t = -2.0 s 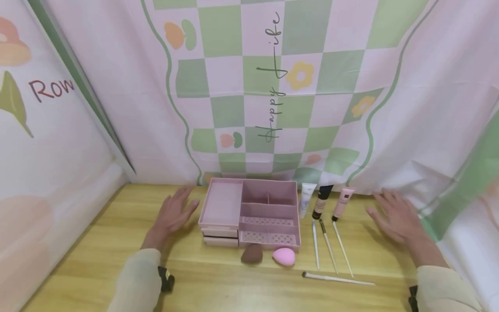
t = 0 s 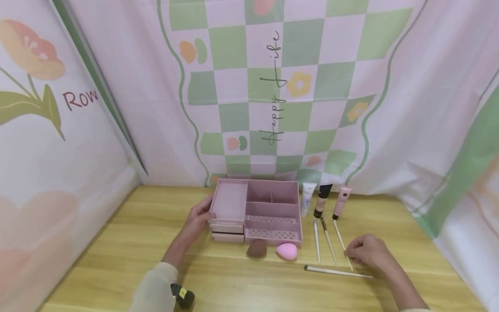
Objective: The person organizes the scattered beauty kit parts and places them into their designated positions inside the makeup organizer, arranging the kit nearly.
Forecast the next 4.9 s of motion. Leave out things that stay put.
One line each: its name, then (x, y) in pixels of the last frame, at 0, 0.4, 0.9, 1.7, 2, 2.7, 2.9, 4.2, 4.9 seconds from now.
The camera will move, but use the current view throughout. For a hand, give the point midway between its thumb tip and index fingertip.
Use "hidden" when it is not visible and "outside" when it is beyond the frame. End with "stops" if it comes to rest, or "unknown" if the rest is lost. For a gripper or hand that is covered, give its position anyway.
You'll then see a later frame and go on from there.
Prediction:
thin white makeup brush: (343, 245) (345, 245) (344, 245) (344, 244) (342, 242) (330, 232) (326, 227) (289, 214) (273, 209)
right hand: (356, 253) (358, 254) (359, 255) (358, 253) (356, 249) (343, 238) (338, 234) (298, 221) (282, 215)

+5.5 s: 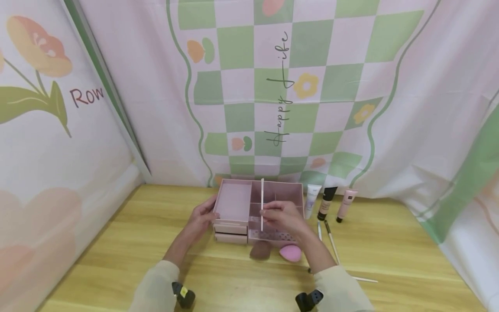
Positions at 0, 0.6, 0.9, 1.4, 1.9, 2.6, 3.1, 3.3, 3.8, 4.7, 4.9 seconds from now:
thin white makeup brush: (262, 205) (244, 196) (237, 194) (234, 197) (233, 200) stops
right hand: (272, 211) (254, 201) (246, 199) (243, 203) (242, 207) (243, 209) (243, 207) (244, 205) (259, 200) (317, 213) (328, 217)

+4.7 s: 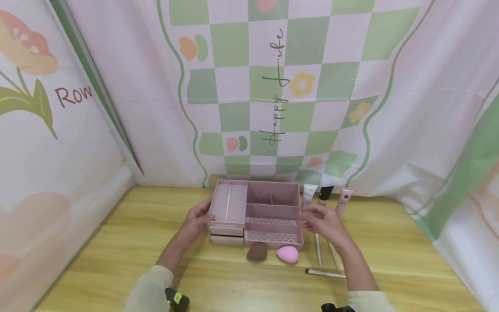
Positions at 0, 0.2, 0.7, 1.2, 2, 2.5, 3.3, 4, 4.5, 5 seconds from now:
right hand: (314, 213) (325, 216) (340, 227) (346, 236) (344, 248) (343, 253) (343, 255) (342, 253) stops

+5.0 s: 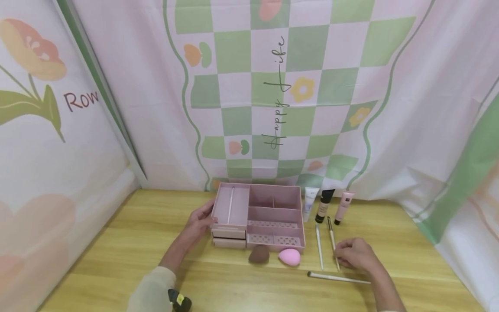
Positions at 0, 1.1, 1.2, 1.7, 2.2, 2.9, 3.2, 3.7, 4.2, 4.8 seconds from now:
white makeup brush with dark tip: (334, 244) (331, 235) (331, 233) (326, 230) (322, 226) (317, 223) (314, 221) (308, 220) (302, 220) (291, 220)
right hand: (344, 252) (343, 244) (343, 243) (337, 238) (332, 237) (327, 233) (324, 232) (319, 230) (313, 230) (302, 229)

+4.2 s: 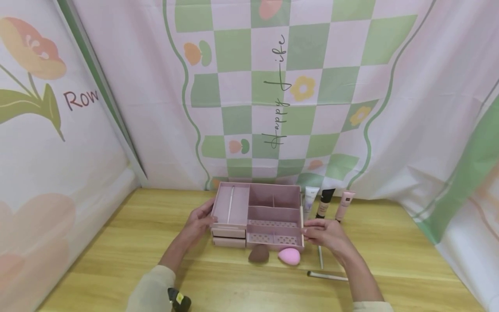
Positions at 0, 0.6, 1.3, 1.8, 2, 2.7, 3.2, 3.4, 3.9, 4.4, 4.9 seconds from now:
white makeup brush with dark tip: (302, 219) (291, 220) (274, 221) (261, 219) (259, 218) (249, 207) (242, 202) (240, 203) stops
right hand: (313, 229) (302, 228) (285, 230) (272, 226) (269, 224) (260, 213) (253, 210) (251, 210) stops

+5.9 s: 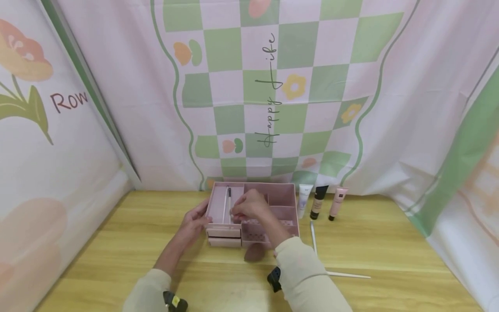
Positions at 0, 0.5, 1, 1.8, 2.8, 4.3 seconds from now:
right hand: (242, 212) (242, 211) (242, 211) (250, 209) (291, 214) (328, 240)

